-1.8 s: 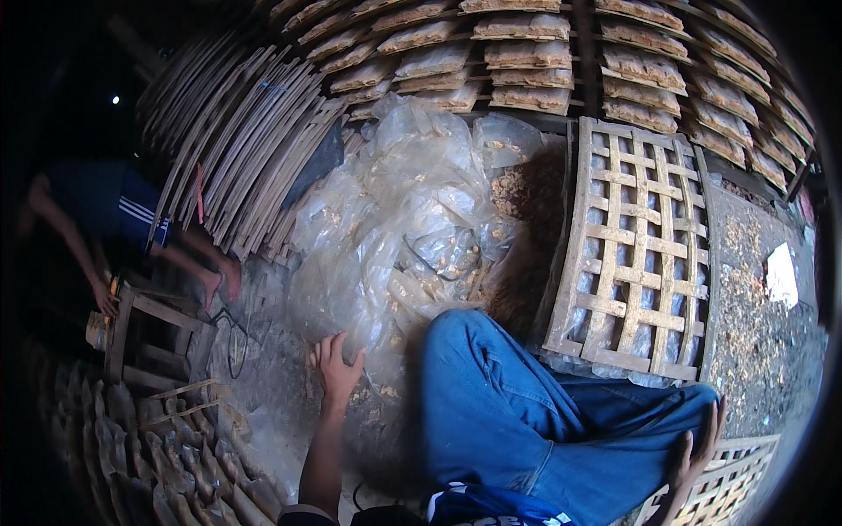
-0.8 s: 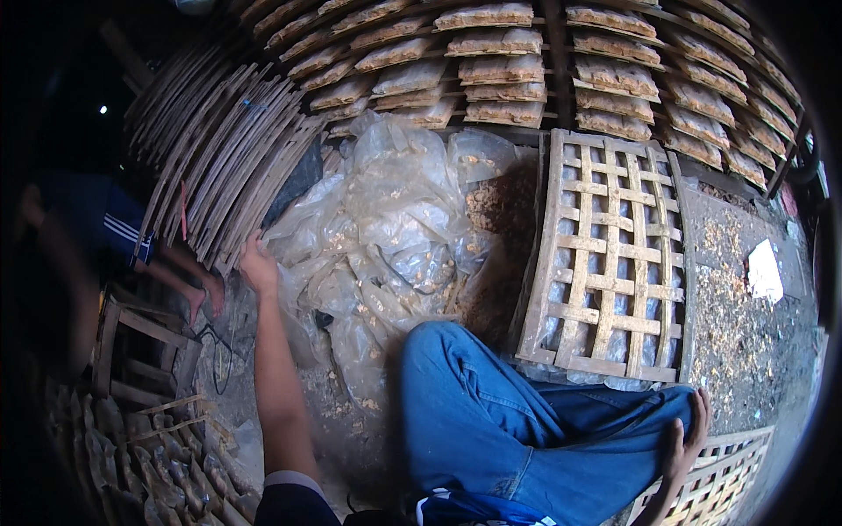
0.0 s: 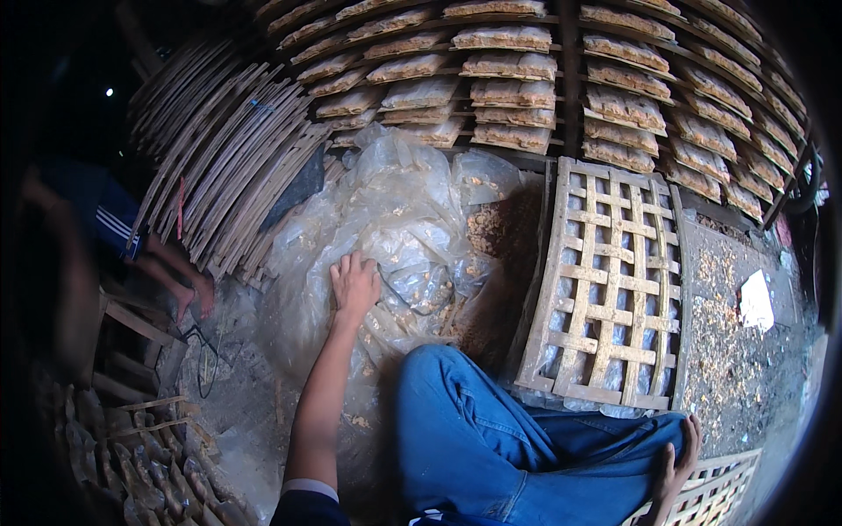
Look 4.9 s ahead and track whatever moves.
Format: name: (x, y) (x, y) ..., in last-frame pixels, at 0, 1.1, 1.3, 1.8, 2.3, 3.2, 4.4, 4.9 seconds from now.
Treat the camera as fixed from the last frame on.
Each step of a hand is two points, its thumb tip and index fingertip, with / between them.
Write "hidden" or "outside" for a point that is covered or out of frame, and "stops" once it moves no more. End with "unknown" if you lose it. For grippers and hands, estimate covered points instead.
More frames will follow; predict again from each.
translucent plastic sheet: (375, 243) (347, 158) (377, 140) (403, 193) (432, 211) (351, 228) (380, 246) (395, 218)
left hand: (374, 278)/(371, 264) (290, 101)/(288, 96) (303, 82)/(299, 68) (346, 138)/(357, 98) (327, 171)/(324, 160) (276, 122)/(276, 110) (328, 166)/(330, 154) (358, 171)/(350, 161)
right hand: (671, 444)/(688, 421) (677, 435)/(695, 415) (657, 381)/(689, 340) (449, 172)/(463, 89) (474, 95)/(484, 84) (440, 180)/(453, 169) (359, 148)/(350, 134) (354, 102)/(352, 101)

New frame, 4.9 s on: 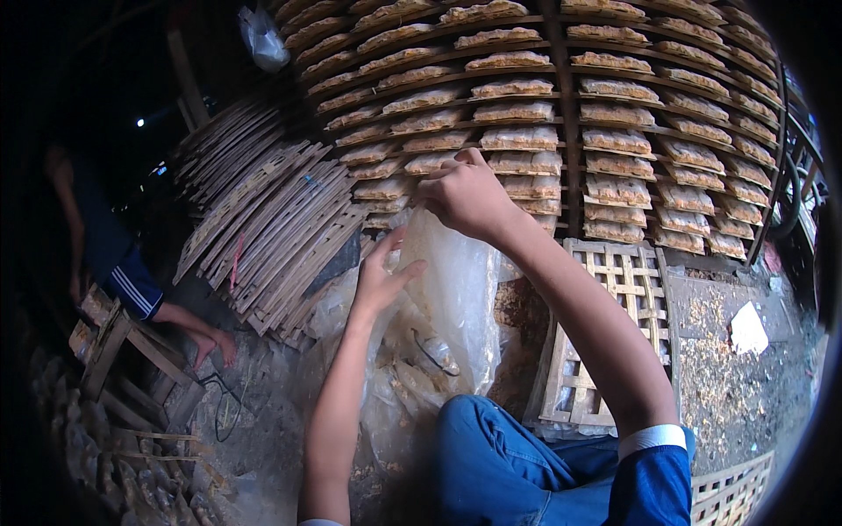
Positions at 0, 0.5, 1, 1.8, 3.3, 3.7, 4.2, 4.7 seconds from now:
translucent plastic sheet: (454, 289) (465, 248) (489, 259) (508, 256) (438, 311) (425, 330) (442, 323) (449, 316)
left hand: (420, 253)/(411, 244) (421, 297)/(413, 290) (459, 287)/(451, 276) (475, 276)/(467, 269) (383, 256)/(387, 244) (413, 282)/(423, 269) (399, 289)/(390, 275) (437, 255)/(433, 245)
right hand: (428, 202)/(425, 200) (482, 128)/(475, 127) (495, 132)/(489, 130) (515, 140)/(509, 133) (503, 271)/(507, 222) (464, 270)/(459, 263) (459, 249)/(462, 244) (448, 256)/(445, 244)

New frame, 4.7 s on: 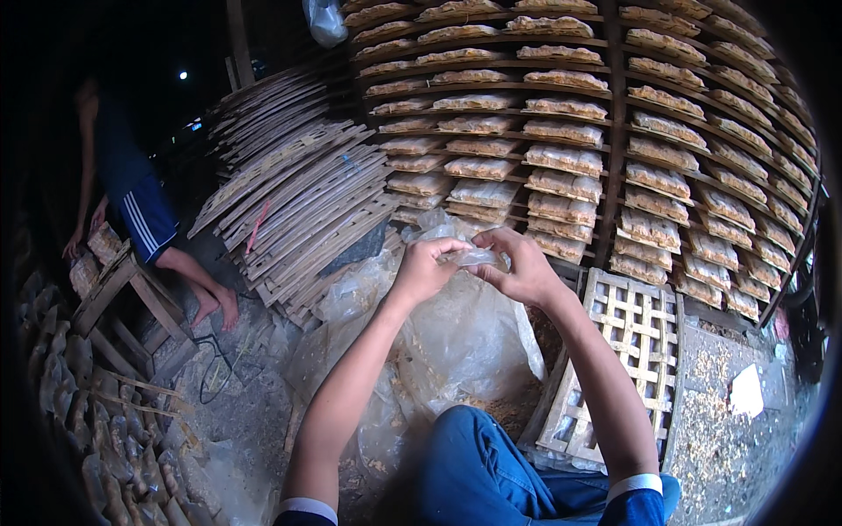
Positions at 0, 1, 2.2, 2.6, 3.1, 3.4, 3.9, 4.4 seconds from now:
translucent plastic sheet: (471, 322) (479, 318) (440, 288) (433, 288) (433, 283) (447, 284) (437, 310) (474, 269)
left hand: (472, 258)/(468, 247) (484, 265)/(476, 239) (405, 230)/(404, 225) (411, 226)/(405, 218) (449, 255)/(448, 247) (456, 278)/(433, 223) (457, 287)/(447, 275) (387, 325)/(374, 307)
right hand: (484, 261)/(481, 248) (499, 250)/(500, 244) (535, 243)/(537, 227) (554, 267)/(544, 249) (478, 260)/(484, 256) (497, 257)/(508, 260) (472, 247)/(485, 247) (564, 179)/(575, 189)

